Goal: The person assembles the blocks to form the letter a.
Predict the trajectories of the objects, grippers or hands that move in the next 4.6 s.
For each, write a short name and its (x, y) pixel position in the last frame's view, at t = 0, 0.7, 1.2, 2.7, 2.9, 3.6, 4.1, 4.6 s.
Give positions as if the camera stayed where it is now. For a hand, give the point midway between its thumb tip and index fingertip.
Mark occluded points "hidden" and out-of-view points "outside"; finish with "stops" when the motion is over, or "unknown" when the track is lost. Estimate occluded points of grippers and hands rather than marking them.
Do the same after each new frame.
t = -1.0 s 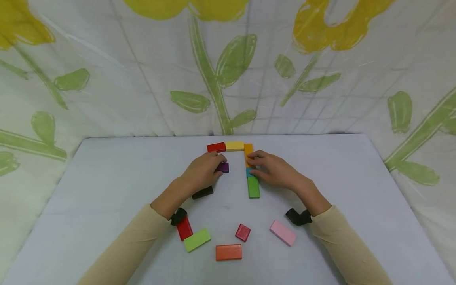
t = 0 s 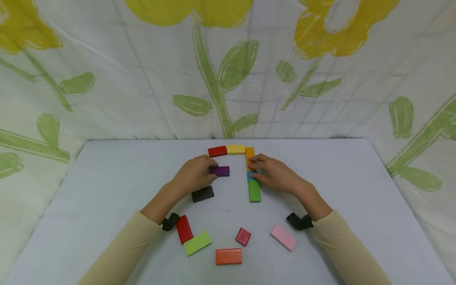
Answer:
purple block: (221, 171) (223, 173) (230, 178) (239, 177) stops
left hand: (214, 172) (217, 174) (224, 180) (232, 179) (232, 179) (232, 179) (223, 178) (206, 190)

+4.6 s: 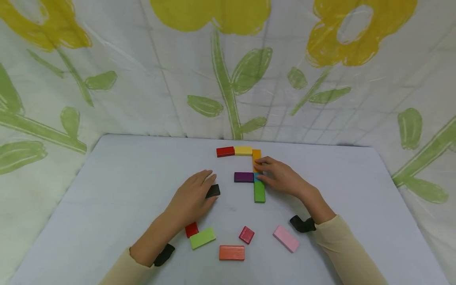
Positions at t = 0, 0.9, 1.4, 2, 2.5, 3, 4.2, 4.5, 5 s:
dark brown block: (213, 191) (210, 192) (210, 190) (211, 190) (214, 186) (219, 180) (225, 177) stops
left hand: (213, 188) (208, 195) (208, 193) (208, 191) (211, 186) (217, 181) (223, 179) stops

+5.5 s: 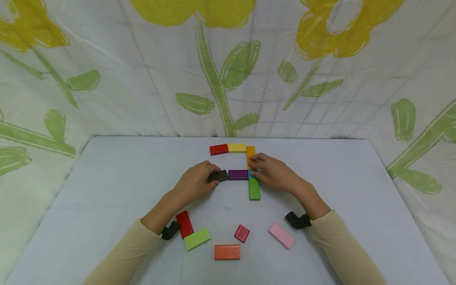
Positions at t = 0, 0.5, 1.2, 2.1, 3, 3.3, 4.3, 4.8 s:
left hand: (216, 178) (216, 178) (216, 178) (215, 178) (213, 177) (208, 179) (195, 200) (184, 209)

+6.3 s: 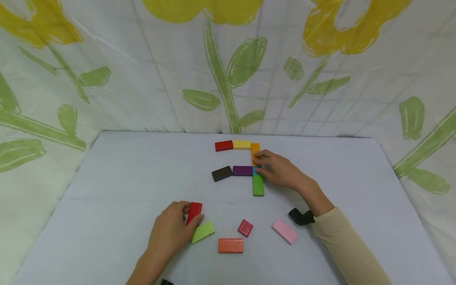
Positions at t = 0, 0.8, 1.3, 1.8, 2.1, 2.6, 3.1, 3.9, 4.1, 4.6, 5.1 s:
red rectangular block: (194, 212) (197, 209) (199, 205) (204, 194) (204, 189) (206, 187) stops
left hand: (193, 213) (194, 211) (196, 206) (202, 195) (201, 191) (205, 188) (207, 186) stops

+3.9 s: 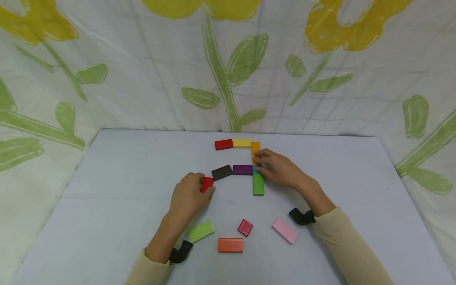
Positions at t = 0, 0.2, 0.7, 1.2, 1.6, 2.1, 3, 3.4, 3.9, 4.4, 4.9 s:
lime green block: (202, 232) (202, 232) (202, 232) (202, 232) (202, 232) (202, 232) (206, 230) (209, 229) (217, 222) (224, 219) (224, 217)
left hand: (206, 185) (206, 185) (207, 185) (206, 182) (205, 183) (197, 198) (205, 233) (206, 232) (213, 224) (219, 220) (219, 218)

